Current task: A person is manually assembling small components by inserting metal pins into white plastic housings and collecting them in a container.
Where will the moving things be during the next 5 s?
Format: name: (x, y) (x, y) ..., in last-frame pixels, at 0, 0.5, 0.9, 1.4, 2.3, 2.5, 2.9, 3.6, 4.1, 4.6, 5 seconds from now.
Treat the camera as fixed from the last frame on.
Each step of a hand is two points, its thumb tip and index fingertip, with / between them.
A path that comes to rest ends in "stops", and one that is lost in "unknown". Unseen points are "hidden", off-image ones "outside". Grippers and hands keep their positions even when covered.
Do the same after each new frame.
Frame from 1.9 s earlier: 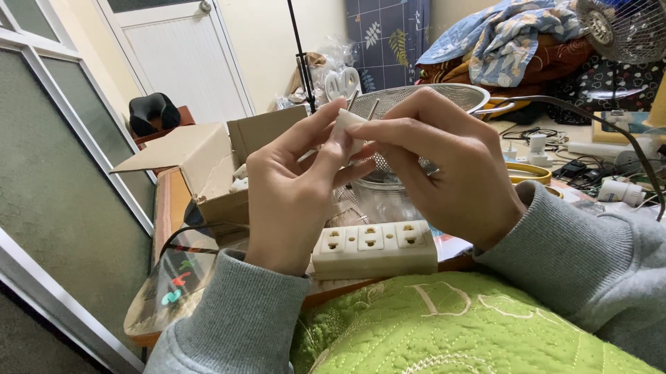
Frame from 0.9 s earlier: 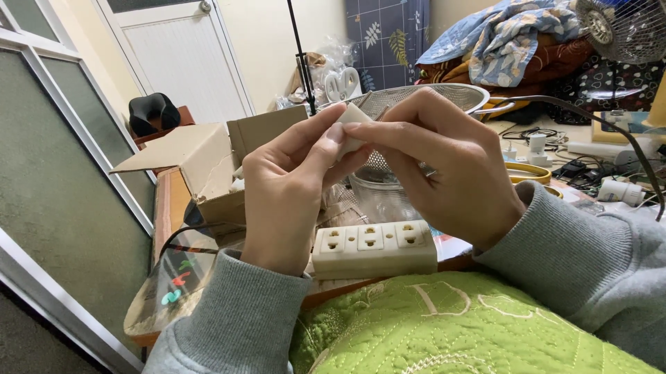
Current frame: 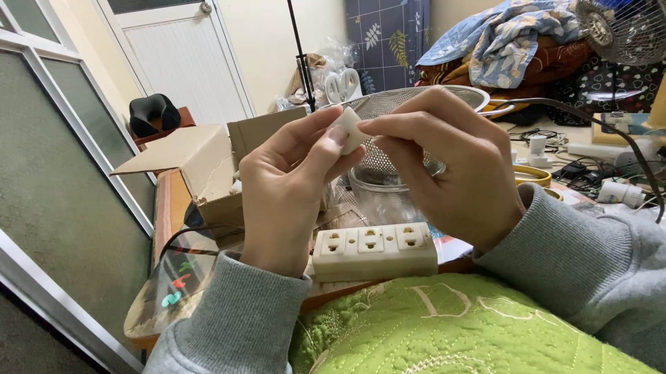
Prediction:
white two-pin plug: (350, 130) (344, 134) (343, 132) (356, 127) (364, 124) (365, 124) (358, 127) (344, 130) stops
left hand: (345, 133)/(346, 114) (333, 134)/(339, 119) (329, 137)/(338, 120) (342, 128)/(346, 114) (355, 132)/(346, 109) (351, 129)/(352, 111) (381, 153)/(359, 112) (361, 133)/(348, 122) (367, 139)/(357, 122) (367, 139)/(359, 124) (362, 135)/(354, 123)
right hand: (378, 130)/(364, 124) (391, 111)/(382, 108) (392, 112)/(385, 105) (382, 129)/(378, 115) (384, 126)/(379, 107) (381, 128)/(377, 107) (384, 125)/(378, 100) (391, 118)/(384, 107) (386, 123)/(381, 118) (393, 115)/(386, 106) (408, 105)/(398, 91)

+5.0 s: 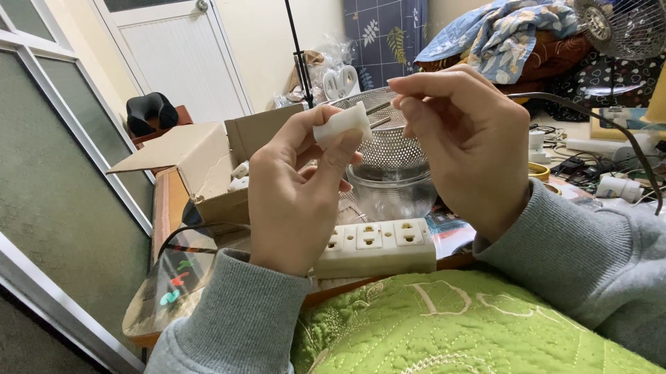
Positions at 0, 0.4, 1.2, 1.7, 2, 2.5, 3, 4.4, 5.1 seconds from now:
white two-pin plug: (343, 125) (319, 110) (339, 120) (330, 123) (322, 125) (320, 126) (327, 131) (374, 142) (362, 137)
left hand: (358, 131)/(351, 119) (319, 111)/(331, 107) (344, 121)/(348, 115) (342, 122)/(343, 120) (334, 121)/(328, 121) (331, 121)/(323, 126) (339, 128)/(332, 132) (386, 146)/(385, 142) (367, 130)/(368, 131)
right hand: (404, 101)/(394, 87) (384, 103)/(375, 71) (373, 109)/(372, 114) (383, 117)/(375, 92) (392, 115)/(387, 101) (371, 177)/(376, 179) (380, 184)/(380, 194) (386, 150)/(390, 147) (404, 107)/(395, 111)

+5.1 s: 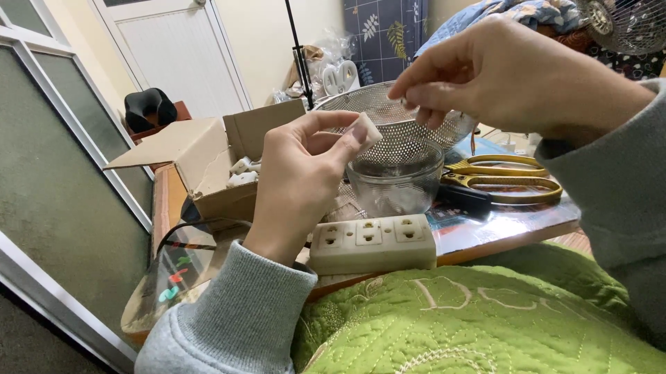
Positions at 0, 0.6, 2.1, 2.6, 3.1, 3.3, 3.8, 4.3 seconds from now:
white plastic plug housing half: hidden hidden hidden (405, 156) (377, 134) (376, 136) (377, 131) (381, 129)
left hand: (370, 124)/(370, 125) (377, 131)/(378, 114) (408, 218)/(407, 197) (422, 145)/(420, 131) (387, 116)/(385, 98) (391, 118)/(389, 98) (382, 111)/(381, 95) (386, 112)/(381, 100)
right hand: (408, 100)/(398, 105) (400, 87)/(403, 77) (425, 50)/(431, 42) (451, 29)/(464, 36) (388, 106)/(400, 94) (388, 108)/(395, 100) (395, 102)/(396, 96) (399, 97)/(401, 99)

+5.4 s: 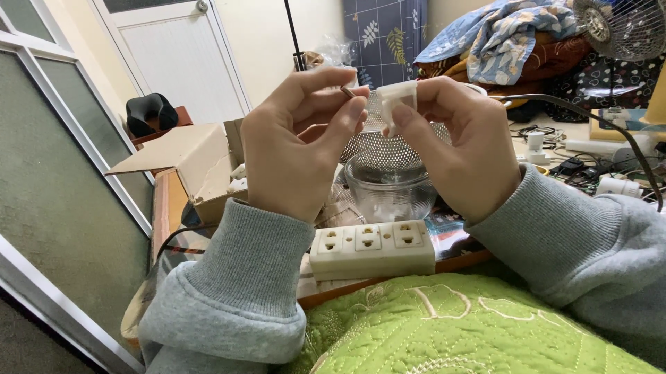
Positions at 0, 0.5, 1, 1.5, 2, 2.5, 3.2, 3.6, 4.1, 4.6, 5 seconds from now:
white plastic plug housing half: (398, 102) (404, 97) (421, 106) (428, 114) (433, 112) (423, 97) (394, 110) stops
small metal pin: (349, 92) (364, 104) (364, 97) (375, 105) (378, 107) (367, 98) (374, 100) (366, 95) stops
left hand: (365, 107)/(353, 74) (370, 114)/(377, 88) (371, 110)/(368, 84) (378, 116)/(374, 87) (388, 124)/(382, 93) (376, 116)/(367, 89) (384, 117)/(373, 101) (379, 109)/(368, 101) (378, 112)/(374, 102) (381, 108)/(374, 88) (381, 113)/(377, 83)
right hand: (392, 108)/(389, 107) (395, 107)/(398, 80) (396, 113)/(408, 99) (384, 117)/(392, 113) (388, 113)/(392, 115) (406, 93)/(395, 77) (374, 123)/(379, 95) (380, 125)/(382, 94) (381, 122)/(386, 90) stops

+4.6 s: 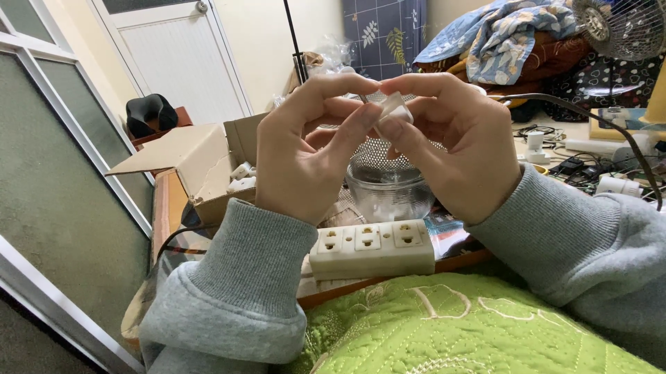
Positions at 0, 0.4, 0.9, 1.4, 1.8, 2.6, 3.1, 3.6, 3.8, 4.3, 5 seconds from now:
white plastic plug housing half: (393, 110) (395, 108) (384, 115) (348, 103) (327, 109) (333, 108) (335, 108) (336, 109) (337, 109) (338, 110) (349, 110)
small metal pin: (364, 99) (368, 99) (356, 97) (319, 86) (299, 91) (303, 91) (303, 91) (304, 92) (304, 91) (307, 93) (326, 92)
left hand: (380, 108)/(374, 89) (381, 113)/(377, 83) (373, 110)/(370, 75) (327, 100)/(329, 64) (305, 103)/(306, 68) (314, 98)/(318, 73) (314, 99)/(319, 74) (315, 100)/(320, 74) (315, 98)/(320, 74) (317, 99)/(322, 76) (339, 102)/(335, 72)
right hand: (379, 123)/(381, 91) (383, 121)/(384, 89) (385, 119)/(374, 83) (406, 89)/(393, 79) (351, 196)/(411, 214) (343, 203)/(397, 206) (359, 184)/(365, 195) (381, 182)/(366, 188) (382, 181)/(370, 190) (380, 152)/(366, 151) (395, 101)/(384, 81)

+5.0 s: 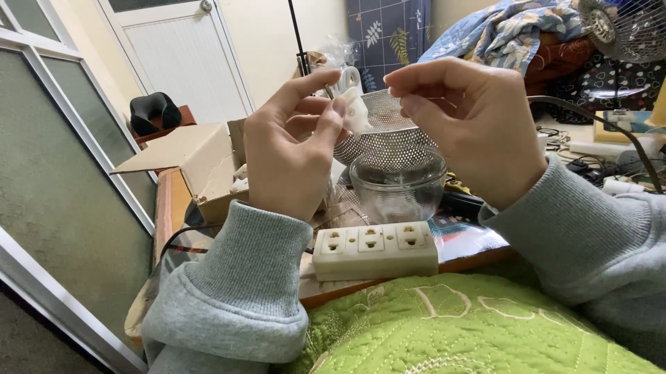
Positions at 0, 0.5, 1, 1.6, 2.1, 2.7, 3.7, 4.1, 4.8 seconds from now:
white plastic plug housing half: (354, 110) (364, 113) (369, 109) (373, 107) (376, 109) (383, 117) stops
small metal pin: (331, 92) (348, 101) (354, 101) (356, 95) (361, 102) (367, 105) stops
small metal pin: hidden hidden (396, 81) (385, 105) (387, 109) stops
left hand: (344, 102)/(341, 73) (364, 113)/(362, 100) (369, 113)/(367, 100) (370, 107)/(371, 90) (373, 112)/(375, 98) (378, 116)/(380, 100) (378, 116)/(378, 102) (378, 117)/(379, 102) (382, 119)/(381, 107)
right hand: (400, 102)/(389, 82) (412, 78)/(406, 49) (403, 82)/(410, 54) (394, 114)/(400, 93) (397, 111)/(406, 91) (395, 109)/(406, 94) (394, 112)/(407, 95) stops

